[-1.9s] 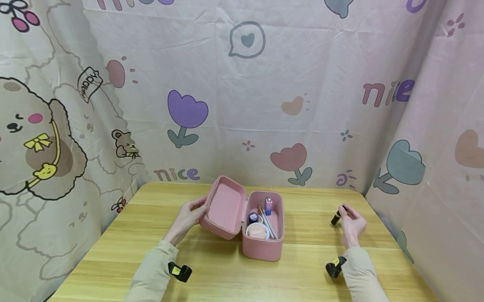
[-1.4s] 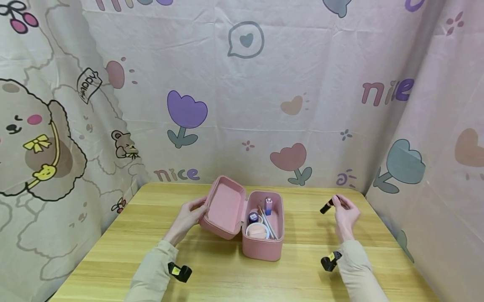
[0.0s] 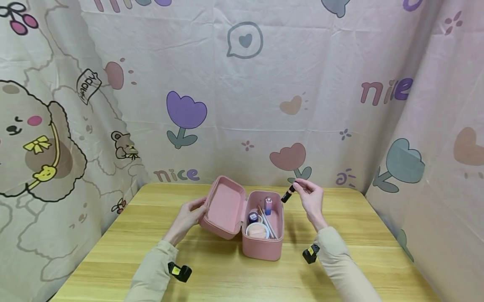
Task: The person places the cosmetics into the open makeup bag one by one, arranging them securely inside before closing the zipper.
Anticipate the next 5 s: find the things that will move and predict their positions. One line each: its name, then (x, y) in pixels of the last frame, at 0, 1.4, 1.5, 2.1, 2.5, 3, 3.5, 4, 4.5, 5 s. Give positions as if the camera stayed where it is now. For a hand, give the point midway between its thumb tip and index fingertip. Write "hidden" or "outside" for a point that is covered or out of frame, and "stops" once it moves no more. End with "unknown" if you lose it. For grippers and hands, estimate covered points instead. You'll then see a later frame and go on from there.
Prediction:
black lipstick tube: (288, 194) (271, 211) stops
left hand: (202, 204) (201, 204) (201, 204) (202, 205) (201, 204) (202, 203) (202, 202) (203, 202) (206, 204) (214, 206)
right hand: (292, 182) (266, 203) (266, 204) (267, 206) (270, 197) (287, 195) (286, 206) (284, 211) (282, 214) (282, 216)

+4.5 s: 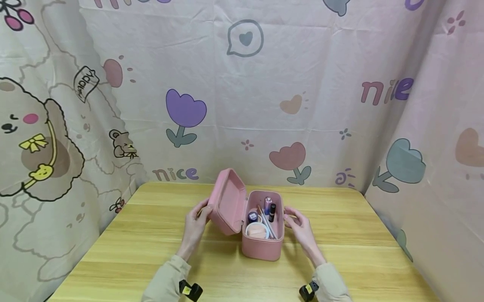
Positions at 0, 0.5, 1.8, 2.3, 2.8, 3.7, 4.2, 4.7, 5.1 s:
left hand: (206, 203) (213, 205) (233, 212) (234, 216) (239, 217) (237, 221) (238, 224) (236, 227) (236, 228)
right hand: (281, 214) (282, 216) (283, 211) (281, 212) (279, 214) (275, 215) (272, 221) stops

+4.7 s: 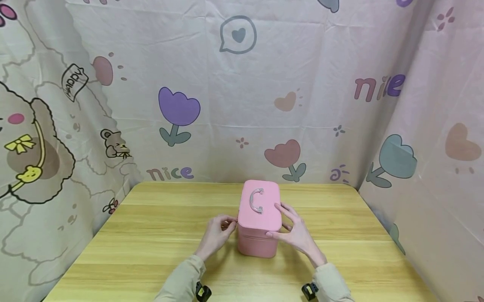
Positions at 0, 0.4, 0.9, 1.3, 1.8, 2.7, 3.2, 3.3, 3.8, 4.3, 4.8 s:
left hand: (232, 225) (232, 227) (230, 234) (231, 242) (234, 245) (253, 252) (263, 252) (263, 252) (258, 254) (244, 224) (241, 209)

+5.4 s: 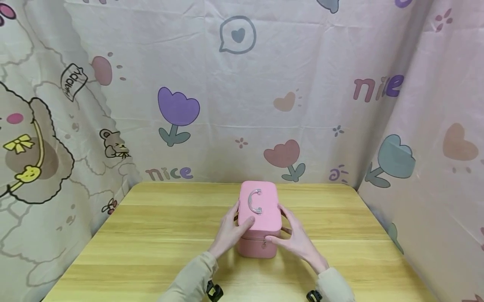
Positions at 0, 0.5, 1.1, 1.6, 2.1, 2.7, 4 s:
left hand: (241, 210) (241, 210) (241, 210) (241, 211) (240, 210) (240, 210) (229, 211)
right hand: (268, 222) (268, 251) (262, 252) (264, 251) (273, 250) (281, 236) (255, 244)

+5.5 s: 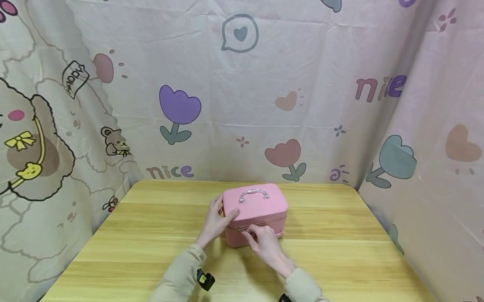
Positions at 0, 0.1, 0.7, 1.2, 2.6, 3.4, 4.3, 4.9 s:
right hand: (239, 239) (239, 238) (251, 237) (263, 236) (279, 237) (266, 246) (247, 247) (250, 248)

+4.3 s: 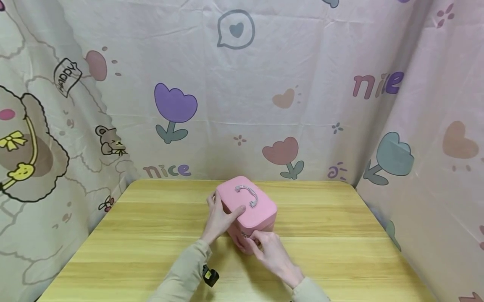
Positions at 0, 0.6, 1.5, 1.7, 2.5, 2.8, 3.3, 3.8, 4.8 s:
left hand: (227, 198) (225, 198) (228, 197) (227, 195) (233, 203) (232, 202) (232, 201) (235, 207) (230, 205)
right hand: (244, 246) (248, 247) (265, 240) (261, 241) (256, 242) (256, 242) (268, 241) (265, 238) (260, 241)

